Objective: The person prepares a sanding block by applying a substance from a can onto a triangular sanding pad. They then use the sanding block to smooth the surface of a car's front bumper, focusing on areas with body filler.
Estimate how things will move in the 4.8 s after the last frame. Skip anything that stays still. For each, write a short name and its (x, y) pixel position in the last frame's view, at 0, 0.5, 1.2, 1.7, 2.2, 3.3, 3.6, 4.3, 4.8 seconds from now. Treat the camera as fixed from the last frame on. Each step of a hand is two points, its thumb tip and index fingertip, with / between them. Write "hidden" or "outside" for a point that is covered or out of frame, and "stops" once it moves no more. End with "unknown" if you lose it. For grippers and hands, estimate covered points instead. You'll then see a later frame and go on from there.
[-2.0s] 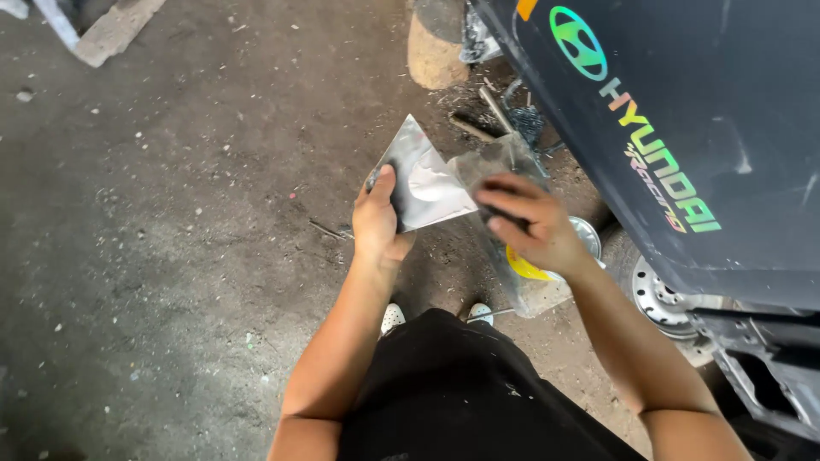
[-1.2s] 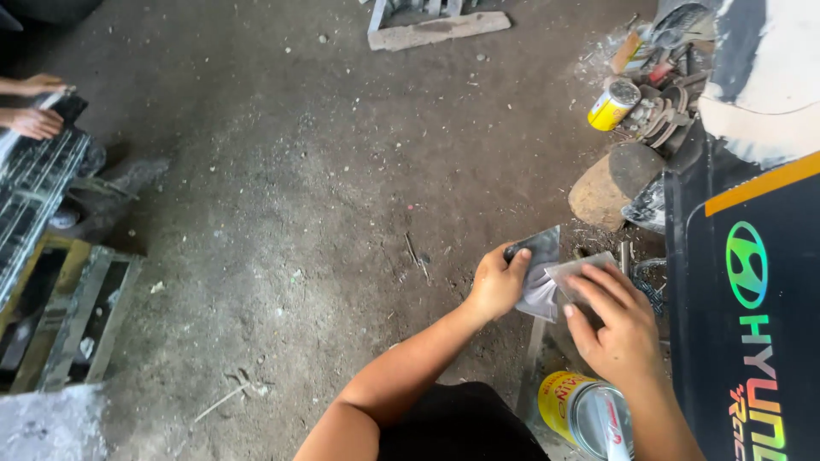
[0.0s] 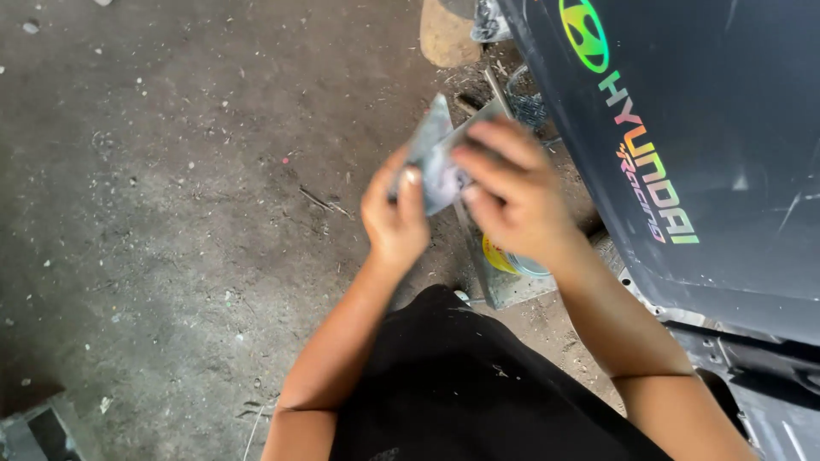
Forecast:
wide triangular metal putty knife: (432, 156) (382, 142) (379, 148) (398, 165) (414, 166) (441, 160) (404, 150) (414, 157) (426, 172)
small metal filler spreader: (477, 143) (459, 184) (449, 178) (450, 177) (452, 179) (466, 194) (457, 194) (460, 170) (462, 176)
left hand: (413, 172)/(405, 151) (366, 155)/(360, 131) (361, 160)/(350, 141) (374, 162)/(380, 154) (395, 165)/(397, 153) (429, 178)/(432, 157) (388, 160)/(380, 138) (397, 161)/(398, 148) (404, 168)/(410, 159)
right hand: (477, 181)/(470, 147) (459, 231)/(439, 214) (450, 235)/(435, 210) (457, 217)/(442, 190) (450, 228)/(435, 205) (458, 240)/(442, 223) (460, 249)/(443, 232) (460, 220)/(449, 192) (461, 226)/(448, 202)

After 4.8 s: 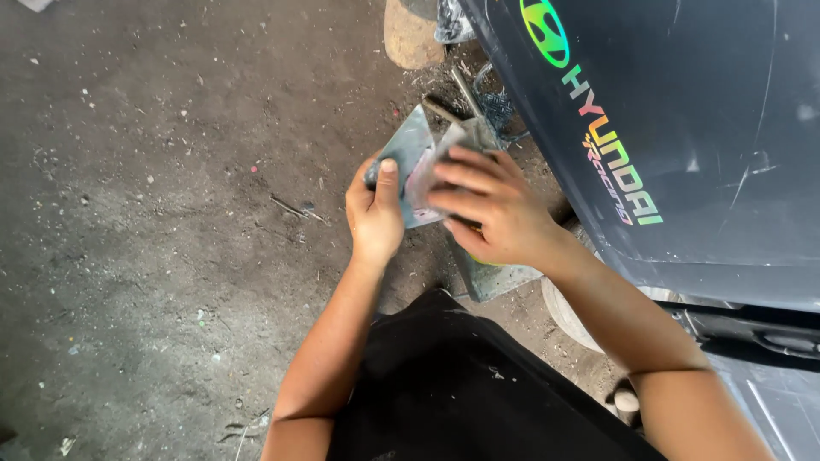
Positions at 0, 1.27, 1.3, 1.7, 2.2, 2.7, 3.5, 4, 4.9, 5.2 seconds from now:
wide triangular metal putty knife: (410, 166) (416, 175) (411, 175) (392, 163) (396, 160) (414, 182) (383, 133) (400, 157) (415, 166) (423, 174)
small metal filler spreader: (448, 166) (464, 181) (466, 182) (457, 184) (456, 179) (465, 188) (454, 193) (454, 174) (449, 166) (465, 184)
left hand: (388, 163)/(392, 155) (381, 162)/(390, 152) (376, 160)/(386, 152) (374, 163)/(373, 152) (379, 164)/(377, 151) (384, 166)/(394, 159) (370, 153)/(362, 127) (379, 157)/(380, 146) (393, 166)/(398, 155) (391, 163)/(400, 150)
right hand: (451, 216)/(437, 193) (474, 229)/(460, 200) (477, 221)/(463, 189) (457, 231)/(438, 206) (452, 226)/(435, 205) (473, 221)/(459, 187) (460, 241)/(439, 228) (464, 212)/(452, 188) (459, 218)/(448, 190) (472, 223)/(461, 187)

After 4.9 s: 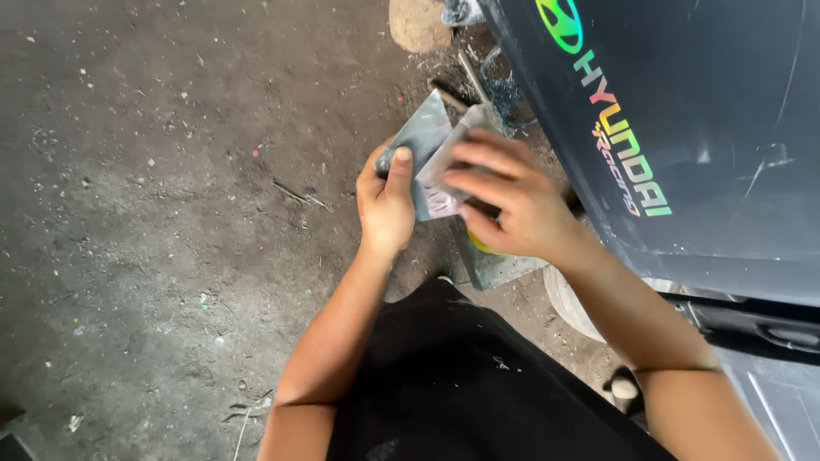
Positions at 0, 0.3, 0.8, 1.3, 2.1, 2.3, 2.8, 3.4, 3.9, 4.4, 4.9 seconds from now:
wide triangular metal putty knife: (424, 154) (432, 162) (440, 143) (431, 158) (418, 145) (423, 152) (427, 157) (443, 138) (404, 157) (421, 151) (410, 144)
small metal filler spreader: (461, 154) (477, 173) (473, 162) (486, 165) (464, 154) (468, 142) (480, 166) (476, 167) (482, 183) (477, 164) (475, 171)
left hand: (402, 153)/(407, 141) (400, 150)/(410, 136) (427, 170)/(428, 144) (395, 146)/(403, 139) (402, 150)/(401, 136) (406, 155)/(407, 143) (394, 145)/(405, 138) (428, 157)/(426, 130) (372, 142)/(380, 133) (400, 151)/(400, 138) (391, 148)/(388, 134)
right hand: (469, 209)/(459, 179) (483, 214)/(474, 176) (466, 212)/(450, 192) (497, 214)/(489, 181) (461, 207)/(451, 182) (467, 200)/(457, 174) (486, 204)/(476, 167) (465, 218)/(446, 204) (492, 207)/(479, 178) (476, 221)/(465, 198) (470, 222)/(453, 197)

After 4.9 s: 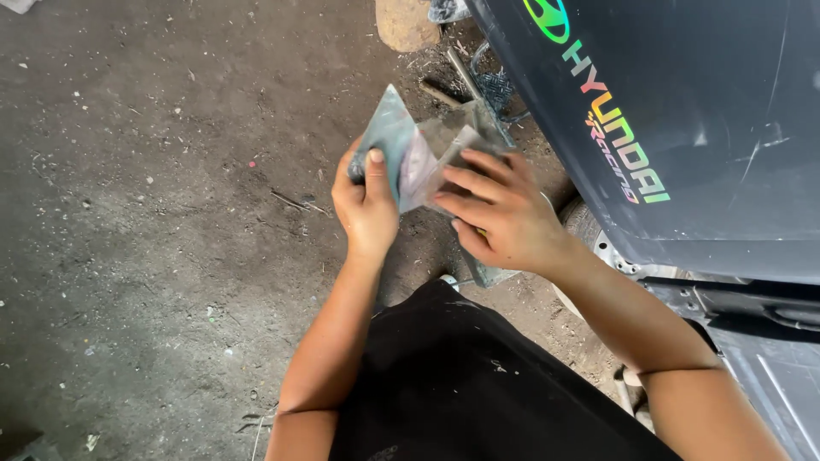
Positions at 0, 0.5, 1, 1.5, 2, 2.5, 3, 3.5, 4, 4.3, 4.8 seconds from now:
wide triangular metal putty knife: (395, 147) (401, 154) (406, 161) (396, 160) (386, 139) (387, 147) (397, 168) (405, 145) (383, 163) (382, 146) (393, 161)
small metal filler spreader: (461, 170) (453, 165) (454, 157) (483, 154) (447, 188) (469, 150) (462, 184) (444, 183) (467, 159) (436, 192) (481, 151)
left hand: (376, 154)/(372, 139) (382, 160)/(380, 143) (383, 160)/(381, 147) (366, 157)/(369, 141) (368, 168)/(360, 139) (367, 161)/(360, 145) (361, 156)/(371, 148) (386, 164)/(384, 137) (346, 152)/(355, 142) (363, 168)/(350, 143) (361, 160)/(364, 145)
right hand: (460, 222)/(440, 199) (455, 217)/(438, 196) (461, 210)/(444, 194) (484, 198)/(472, 160) (459, 235)/(431, 222) (468, 204)/(455, 180) (474, 212)/(459, 179) (445, 229)/(422, 214) (473, 207)/(455, 183) (443, 233)/(422, 218) (487, 192)/(472, 156)

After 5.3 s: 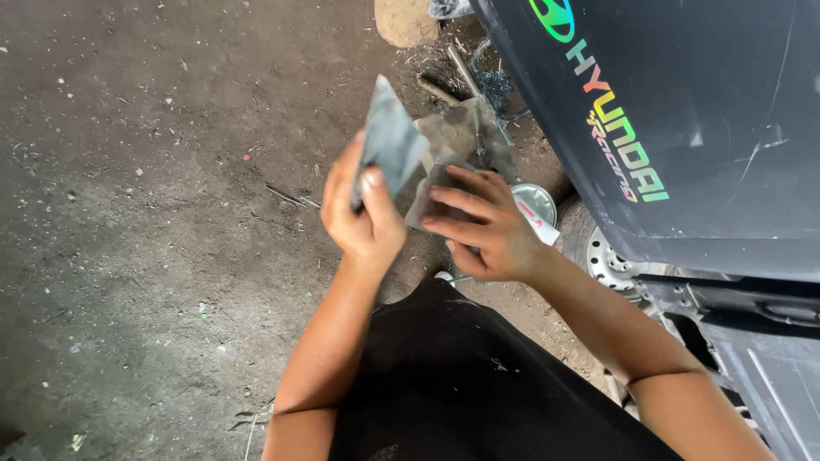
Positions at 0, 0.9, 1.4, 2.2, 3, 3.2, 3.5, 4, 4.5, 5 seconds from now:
wide triangular metal putty knife: (388, 141) (364, 167) (307, 134) (191, 56) outside outside outside outside outside outside
small metal filler spreader: (442, 200) (392, 168) (345, 138) (288, 79) outside outside outside outside outside outside
left hand: (372, 167)/(359, 137) (334, 156)/(342, 142) (294, 161)/(290, 130) (139, 45)/(161, 37) outside outside outside outside outside outside
right hand: (458, 237)/(430, 224) (406, 227)/(388, 198) (354, 199)/(326, 175) (302, 116)/(271, 85) outside outside outside outside outside outside

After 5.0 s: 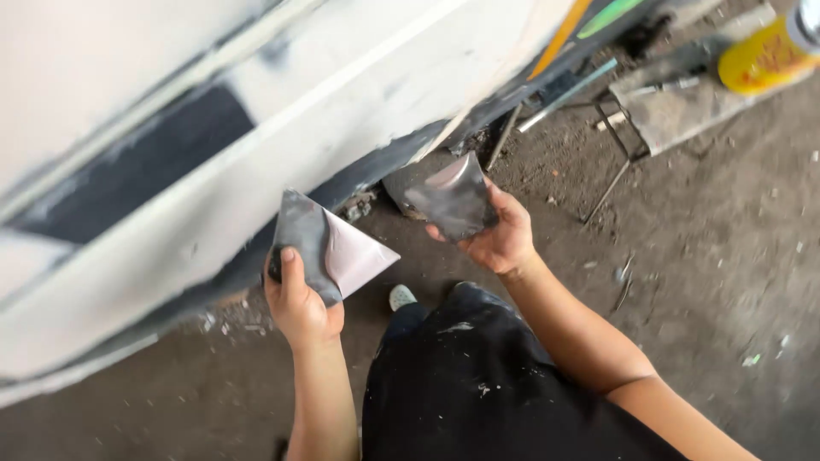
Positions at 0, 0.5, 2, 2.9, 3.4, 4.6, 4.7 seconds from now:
wide triangular metal putty knife: (323, 251) (329, 214) (330, 198) (318, 213) (304, 215) (239, 211) (239, 221)
small metal filler spreader: (452, 199) (512, 65) (469, 22) (428, 36) (405, 47) (377, 65) (380, 67)
left hand: (284, 248)/(286, 222) (297, 197)/(298, 177) (300, 177)/(309, 165) (284, 199)/(303, 182) (267, 204)/(284, 185) (188, 203)/(214, 173) (190, 214)/(216, 187)
right hand: (493, 183)/(454, 168) (540, 79)/(523, 45) (457, 55)/(462, 18) (407, 77)/(414, 38) (389, 90)/(391, 52) (365, 110)/(360, 72) (363, 108)/(361, 72)

